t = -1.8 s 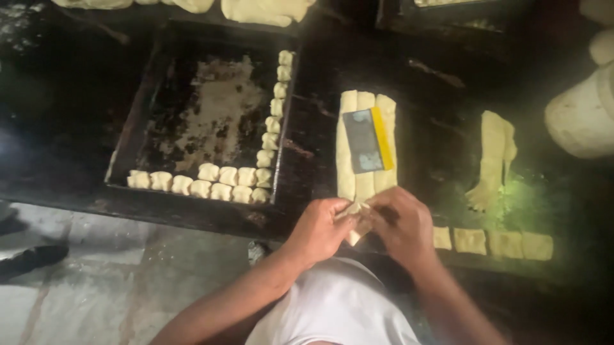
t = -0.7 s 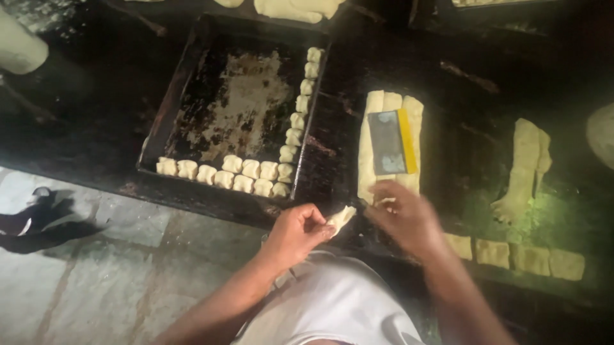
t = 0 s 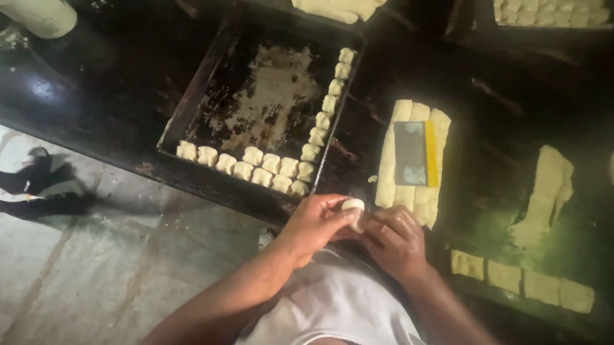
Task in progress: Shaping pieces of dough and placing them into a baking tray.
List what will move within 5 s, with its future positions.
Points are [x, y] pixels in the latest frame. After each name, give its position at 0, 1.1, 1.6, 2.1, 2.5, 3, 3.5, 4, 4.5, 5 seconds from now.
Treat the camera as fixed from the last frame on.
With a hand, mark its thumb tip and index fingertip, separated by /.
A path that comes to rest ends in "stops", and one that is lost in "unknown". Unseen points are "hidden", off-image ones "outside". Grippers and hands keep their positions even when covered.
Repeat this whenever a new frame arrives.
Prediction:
small dough piece: [353, 211] hidden [258, 156] [251, 157] stops
small dough piece: [467, 265] hidden hidden [462, 270] [403, 242] [422, 253] [435, 267] [446, 265] [415, 238] [383, 223]
left hand: [353, 215]/[360, 208] [235, 156]/[237, 148] [247, 156]/[253, 158] [342, 186]/[350, 167] [409, 245]/[412, 241] [427, 261]/[437, 250] [441, 276]/[450, 280] [460, 275]/[452, 276] [418, 250]/[430, 237] [383, 229]/[374, 180]
right hand: [358, 236]/[364, 217] [273, 149]/[271, 139] [474, 220]/[478, 217] [475, 284]/[479, 273] [504, 260]/[509, 252] [479, 301]/[471, 283] [453, 279]/[467, 273] [460, 265]/[459, 250] [420, 273]/[436, 253] [398, 230]/[398, 201]

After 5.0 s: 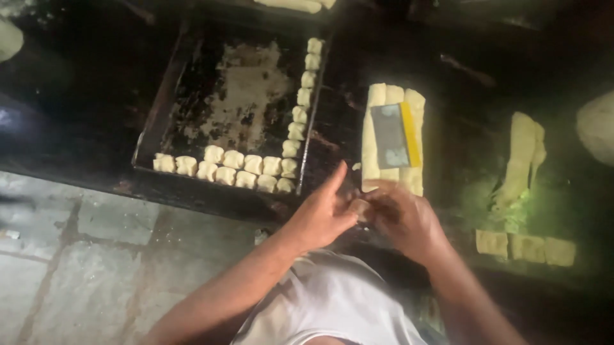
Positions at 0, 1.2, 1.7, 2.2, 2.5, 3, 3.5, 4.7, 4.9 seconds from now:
small dough piece: [359, 208] [195, 154] [213, 159] [201, 164] stops
small dough piece: [491, 243] hidden hidden [488, 256] [457, 265] [427, 251] [458, 253] [350, 218] [347, 217]
left hand: [357, 214]/[344, 167] [181, 160]/[178, 148] [202, 161]/[216, 154] [261, 139]/[259, 104] [401, 252]/[414, 218] [434, 235]/[441, 245] [463, 267]/[459, 258] [283, 192]/[271, 155] [232, 185]/[227, 163]
right hand: [371, 213]/[368, 185] [228, 155]/[216, 147] [388, 172]/[387, 158] [510, 255]/[522, 239] [467, 270]/[477, 264] [429, 270]/[452, 249] [466, 259]/[462, 249] [366, 208]/[360, 193] [351, 218]/[352, 202]

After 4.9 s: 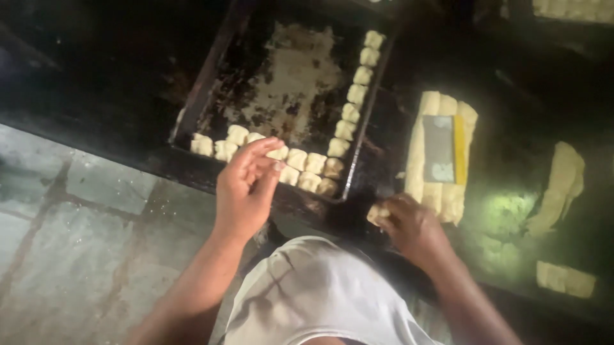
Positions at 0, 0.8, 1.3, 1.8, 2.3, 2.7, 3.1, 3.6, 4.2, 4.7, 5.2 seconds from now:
small dough piece: [378, 215] [223, 127] hidden hidden hidden [230, 142] stops
small dough piece: [552, 276] [552, 276] [552, 276] [552, 276] [552, 276] [550, 289] [498, 278] [501, 278] [466, 238] [408, 182] [392, 193]
left hand: [278, 166]/[276, 142] [205, 138]/[202, 122] [221, 138]/[228, 135] [218, 127]/[221, 124] [220, 134]/[230, 124] [382, 194]/[394, 172] [493, 279]/[499, 271] [492, 272]/[490, 263] [451, 243]/[455, 225] [413, 187]/[410, 166] [392, 190]/[395, 181]
right hand: [382, 216]/[384, 200] [246, 144]/[239, 122] [362, 160]/[363, 146] [469, 229]/[471, 219] [556, 291]/[557, 279] [554, 297]/[566, 284] [503, 286]/[502, 271] [487, 277]/[495, 267] [470, 261]/[494, 253] [420, 247]/[420, 237] [402, 220]/[415, 204]

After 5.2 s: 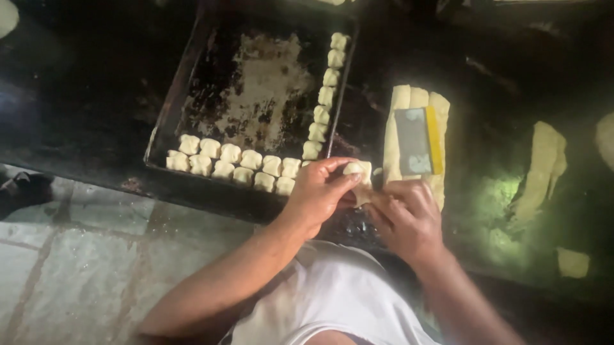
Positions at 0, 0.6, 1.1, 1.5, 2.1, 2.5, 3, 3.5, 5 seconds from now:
small dough piece: [359, 179] [352, 187] [354, 175] [331, 166] [298, 152] stops
small dough piece: [573, 263] [573, 263] [573, 263] [573, 263] [570, 264] [568, 265] [517, 271] [468, 258] [370, 198]
left hand: [358, 177]/[362, 168] [326, 171]/[325, 140] [252, 155]/[251, 138] [291, 140]/[291, 127] [294, 154]/[302, 144] [301, 142]/[304, 121] [446, 253]/[449, 228] [449, 249]/[454, 247] [356, 205]/[347, 193]
right hand: [371, 205]/[380, 187] [363, 183]/[364, 176] [355, 182]/[357, 166] [330, 167]/[327, 149] [417, 227]/[419, 216] [563, 264]/[567, 252] [530, 281]/[541, 264] [473, 266]/[480, 255] [377, 198]/[379, 187]

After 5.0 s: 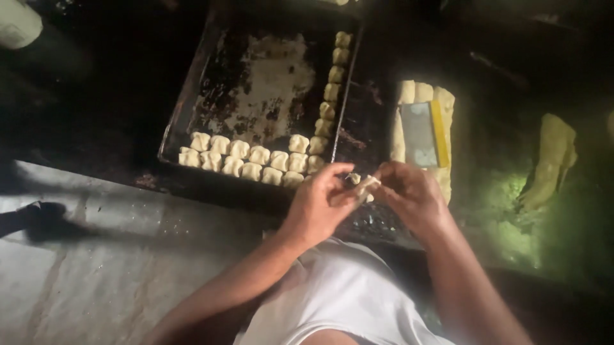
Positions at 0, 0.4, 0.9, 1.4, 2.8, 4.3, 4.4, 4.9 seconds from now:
small dough piece: [366, 187] [376, 196] [362, 163] [352, 139] [307, 129] [329, 130] stops
long dough strip: [444, 145] [444, 145] [444, 145] [444, 145] [444, 145] [444, 253] [466, 270] [495, 251]
left hand: [354, 195]/[345, 184] [367, 194]/[374, 181] [351, 197]/[351, 176] [288, 168]/[288, 148] [306, 128]/[314, 123] [425, 201]/[441, 185] [428, 211]/[449, 207] [431, 226]/[419, 227]
right hand: [374, 188]/[377, 178] [375, 218]/[384, 196] [372, 201]/[365, 177] [365, 135]/[358, 127] [424, 169]/[426, 157] [489, 264]/[478, 233] [541, 284]/[531, 262] [562, 274]/[559, 262]

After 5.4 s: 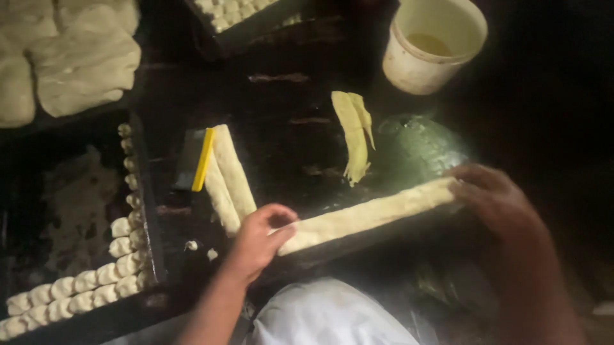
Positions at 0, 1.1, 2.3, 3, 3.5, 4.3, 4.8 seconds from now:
dough scraper with yellow handle: [195, 159] [195, 159] [195, 159] [195, 159] [194, 137] [262, 221] [323, 194]
long dough strip: [367, 215] [344, 206] [316, 207] [235, 216] stops
left hand: [297, 228]/[295, 217] [298, 234]/[301, 223] [278, 235]/[281, 224] [216, 235]/[220, 222] [225, 263]/[228, 255] [228, 260]/[231, 244] [226, 255]/[227, 242]
right hand: [452, 187]/[449, 178] [363, 215]/[369, 192] [279, 249]/[285, 223] [236, 274]/[241, 233] [212, 131]/[229, 103] [297, 222]/[310, 224] [348, 199]/[360, 179]

